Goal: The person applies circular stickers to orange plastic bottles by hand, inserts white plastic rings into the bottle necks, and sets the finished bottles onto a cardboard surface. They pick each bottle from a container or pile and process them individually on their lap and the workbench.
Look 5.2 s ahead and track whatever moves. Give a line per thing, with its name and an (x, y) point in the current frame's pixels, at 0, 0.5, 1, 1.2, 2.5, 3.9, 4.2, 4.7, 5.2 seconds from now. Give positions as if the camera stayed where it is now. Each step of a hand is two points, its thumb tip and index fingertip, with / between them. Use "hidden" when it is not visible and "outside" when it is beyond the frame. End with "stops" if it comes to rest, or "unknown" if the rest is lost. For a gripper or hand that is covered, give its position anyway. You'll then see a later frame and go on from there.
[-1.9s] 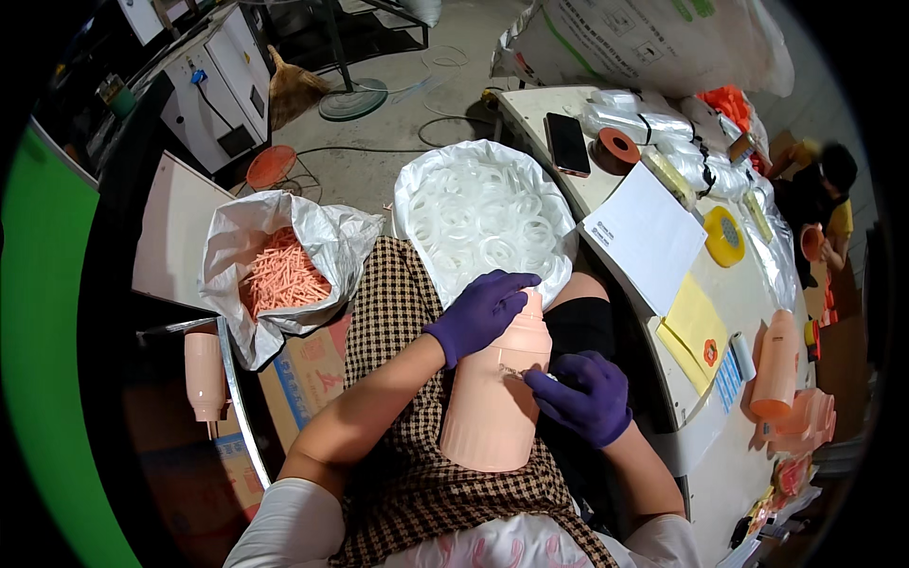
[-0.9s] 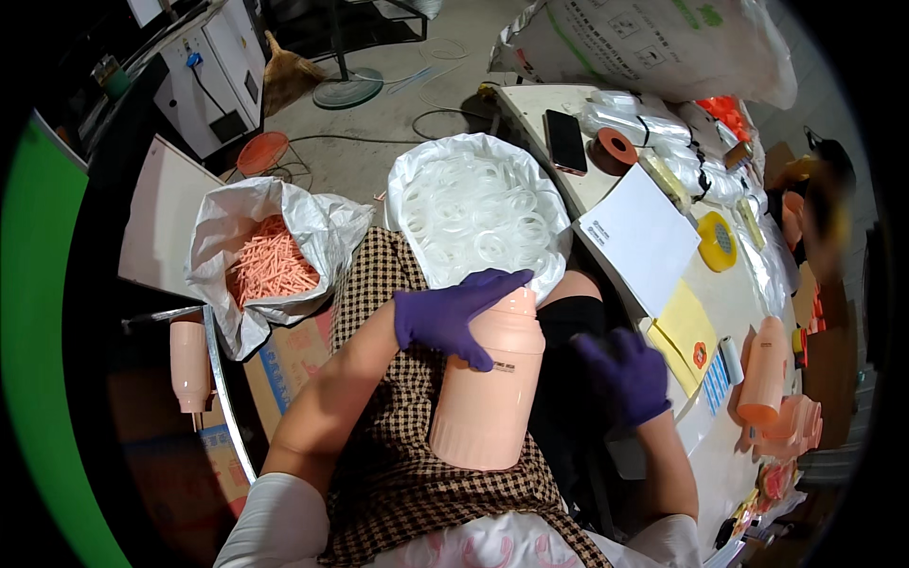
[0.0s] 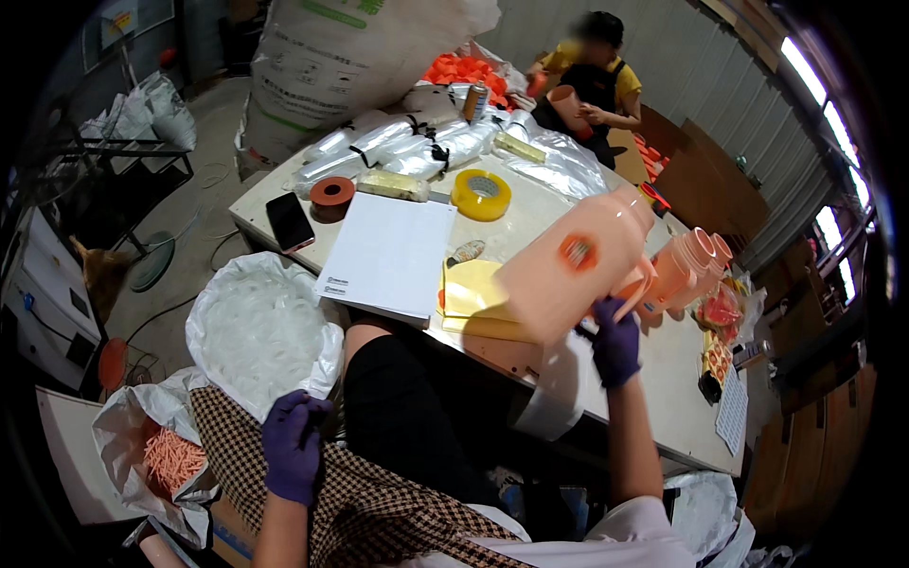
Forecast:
peach plastic bottle with handle: (575, 264) hidden hidden hidden (520, 170) stops
peach plastic bottle with handle: (159, 552) (159, 552) outside outside (118, 484) (195, 523) (193, 514) (323, 459) (280, 468)
left hand: (303, 409)/(307, 395) (205, 521)/(201, 514) outside outside (139, 499)/(113, 494) (271, 524)/(231, 494) outside/(181, 531) (236, 401)/(268, 384) (215, 434)/(229, 409)
right hand: (597, 306)/(598, 305) (503, 246)/(492, 229) (457, 373)/(438, 363) (414, 405)/(388, 397) (307, 358)/(280, 354) (258, 539)/(255, 541) (379, 471)/(359, 461) (551, 327)/(557, 315) (541, 342)/(546, 339)

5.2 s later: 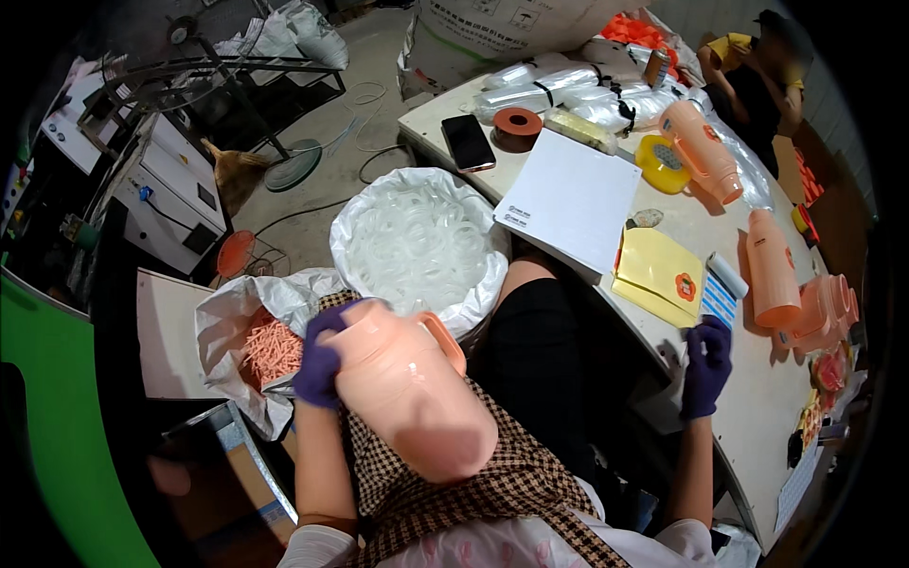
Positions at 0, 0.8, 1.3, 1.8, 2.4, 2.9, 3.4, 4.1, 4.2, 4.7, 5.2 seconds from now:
peach plastic bottle with handle: (412, 390) (451, 374) (397, 397) (453, 378) (459, 383) (442, 371) (442, 371) (442, 371) (435, 372) (445, 391) (460, 388)
yellow sticker backing sheet: (660, 273) (660, 273) (660, 273) (660, 273) (651, 266) (678, 267) (658, 276) stops
orange flower-shaped sticker: (685, 287) (685, 287) (685, 287) (685, 287) (683, 275) (631, 314) (511, 385) (449, 388) (446, 384) (485, 396) hidden
small blue and white label: (686, 334) (456, 304) hidden hidden hidden hidden hidden hidden hidden hidden hidden
left hand: (348, 339)/(370, 316) (438, 464)/(458, 457) (355, 432)/(324, 377) (409, 301)/(450, 295) (454, 342)/(471, 322) (653, 306)/(644, 274) (434, 264)/(437, 228) (376, 372)/(372, 341) (382, 351)/(378, 321) (448, 295)/(437, 301) (477, 294)/(479, 260)
right hand: (690, 334)/(696, 333) (447, 292)/(458, 295) (519, 290)/(526, 258) (677, 290)/(683, 267) (678, 278)/(684, 268) (709, 297)/(712, 289) (540, 370)/(557, 298) (482, 375)/(480, 314) (472, 376)/(478, 314) (526, 439)/(516, 401) (644, 231)/(644, 212)

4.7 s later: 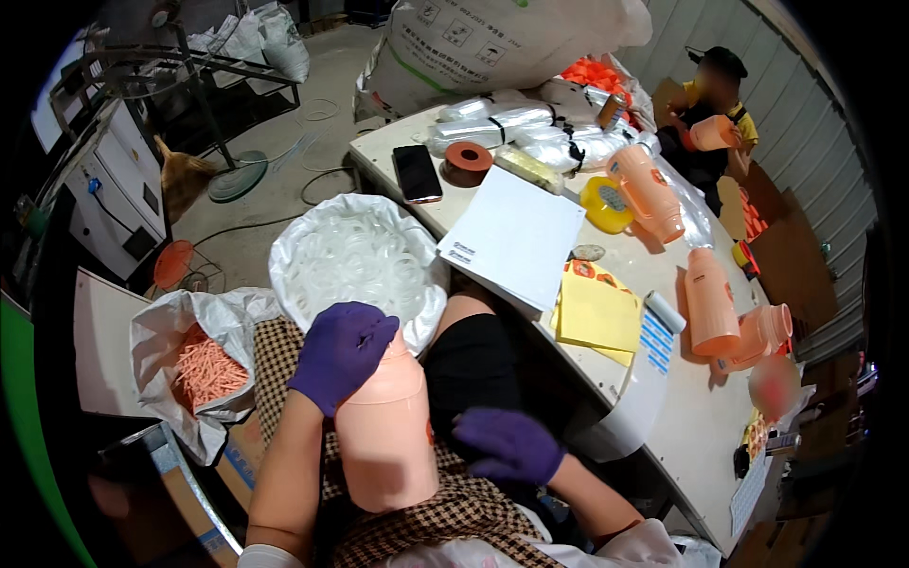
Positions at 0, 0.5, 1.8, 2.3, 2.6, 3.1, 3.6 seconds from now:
peach plastic bottle with handle: (385, 423) (399, 421) (397, 420) (402, 418) (404, 416) (411, 416) (399, 421)
small silver knife: (588, 253) (582, 251) (473, 257) (480, 344) (418, 392) (434, 391) (544, 212)
small clear logo label: (464, 248) (464, 248) (459, 250) (414, 329) (376, 398) (392, 397) (393, 398)
left hand: (389, 327)/(376, 332) (417, 327)/(421, 294) (453, 278)/(460, 266) (380, 320)/(388, 301) (375, 372)/(380, 344) (396, 393)/(385, 347) (367, 397)/(364, 368)
right hand: (469, 470)/(458, 434) (583, 268)/(584, 249) (492, 268)/(480, 258) (501, 359)/(474, 347) (441, 397)/(404, 394) (453, 399)/(423, 394) (566, 281)/(604, 231)

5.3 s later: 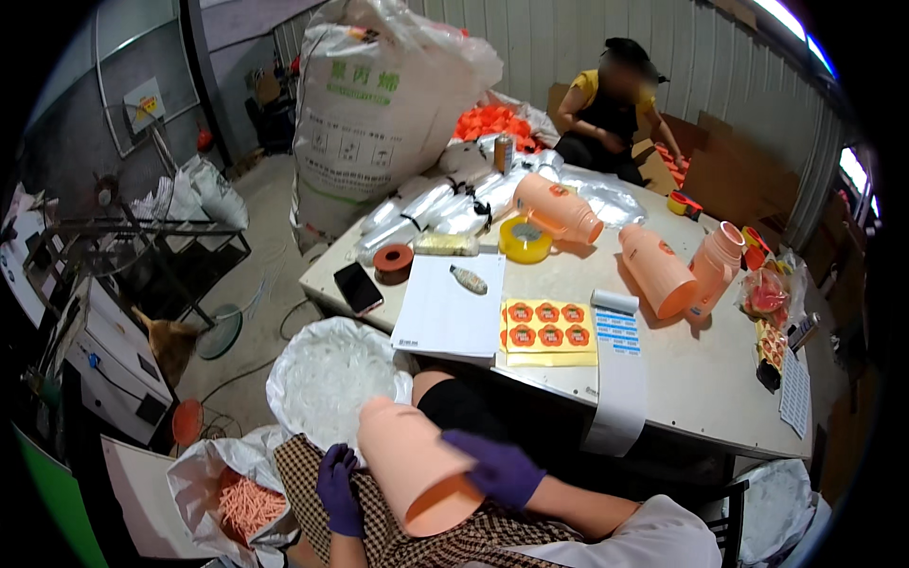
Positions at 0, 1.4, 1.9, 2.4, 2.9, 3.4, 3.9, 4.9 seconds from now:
peach plastic bottle with handle: (416, 466) hidden hidden (555, 211) stops
peach plastic bottle with handle: hidden outside outside (250, 552) outside (246, 534) (184, 512) (274, 545)
translucent white plastic ring: hidden hidden hidden hidden hidden hidden (366, 400) (325, 534)
thin peach plastic sprue: hidden hidden outside (303, 557) (330, 552) hidden hidden hidden
right hand: (466, 471)/(448, 438) (466, 395)/(455, 385) (427, 463)/(410, 457) (313, 543)/(285, 522) (361, 565)/(331, 558) (319, 558)/(281, 537) (363, 405)/(361, 397) (337, 547)/(321, 543)

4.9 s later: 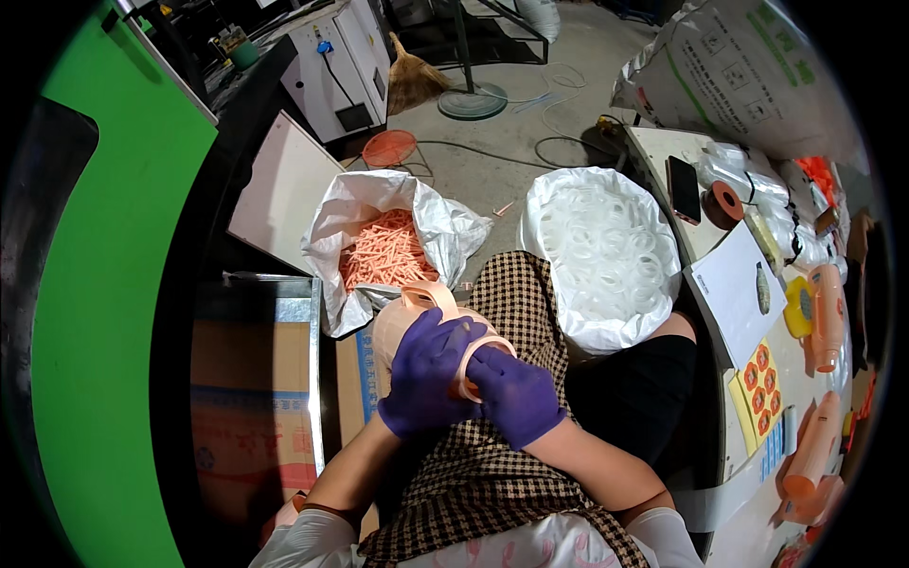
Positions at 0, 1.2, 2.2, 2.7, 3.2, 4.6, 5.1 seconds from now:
peach plastic bottle with handle: (433, 345) (562, 359) (569, 349) (574, 382) (596, 381) stops
small silver knife: (763, 290) (763, 290) (763, 290) (763, 290) (781, 304) hidden (783, 354)
small blue and white label: hidden (762, 459) (666, 339) hidden hidden hidden hidden
left hand: (491, 389)/(475, 332) (520, 445)/(535, 433) (506, 360)/(514, 327) (614, 309)/(613, 302) (675, 382)/(696, 359) (710, 416)/(714, 399) (709, 417)/(713, 397)
right hand: (476, 387)/(467, 371) (756, 459)/(764, 461) (667, 346)/(653, 348) (737, 362)/(738, 354) (770, 320)/(780, 297) (749, 385)/(755, 374) (784, 371)/(784, 359)

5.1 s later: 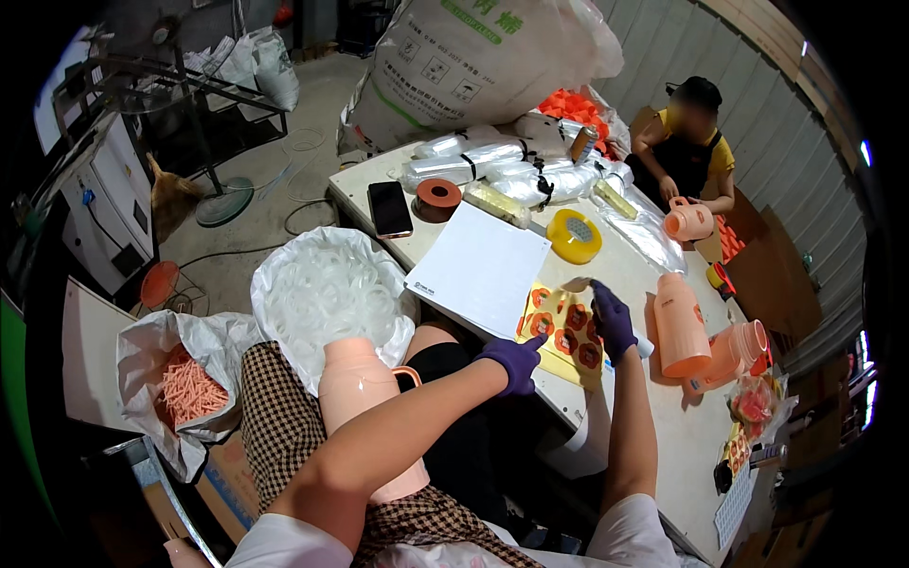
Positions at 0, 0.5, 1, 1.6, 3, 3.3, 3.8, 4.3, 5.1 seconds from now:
small silver knife: (577, 285) hidden hidden hidden hidden hidden hidden (546, 333) (584, 358)
orange flower-shaped sticker: hidden hidden hidden hidden hidden (539, 303) (548, 314) (539, 343) (483, 403)
left hand: (525, 386)/(522, 366) (526, 386)/(520, 366) (525, 385)/(518, 367) (521, 387)/(524, 362) (552, 309)/(552, 275) (536, 306)/(534, 273) (531, 306)/(526, 279) (536, 306)/(525, 288) (407, 264)/(415, 246)
right hand: (589, 298)/(584, 287) (570, 337)/(571, 326) (546, 311)/(558, 292) (547, 303)/(552, 294) (547, 318)/(555, 295) (548, 317)/(555, 304) (547, 318)/(550, 311) (549, 332)/(550, 328) (490, 388)/(493, 333)

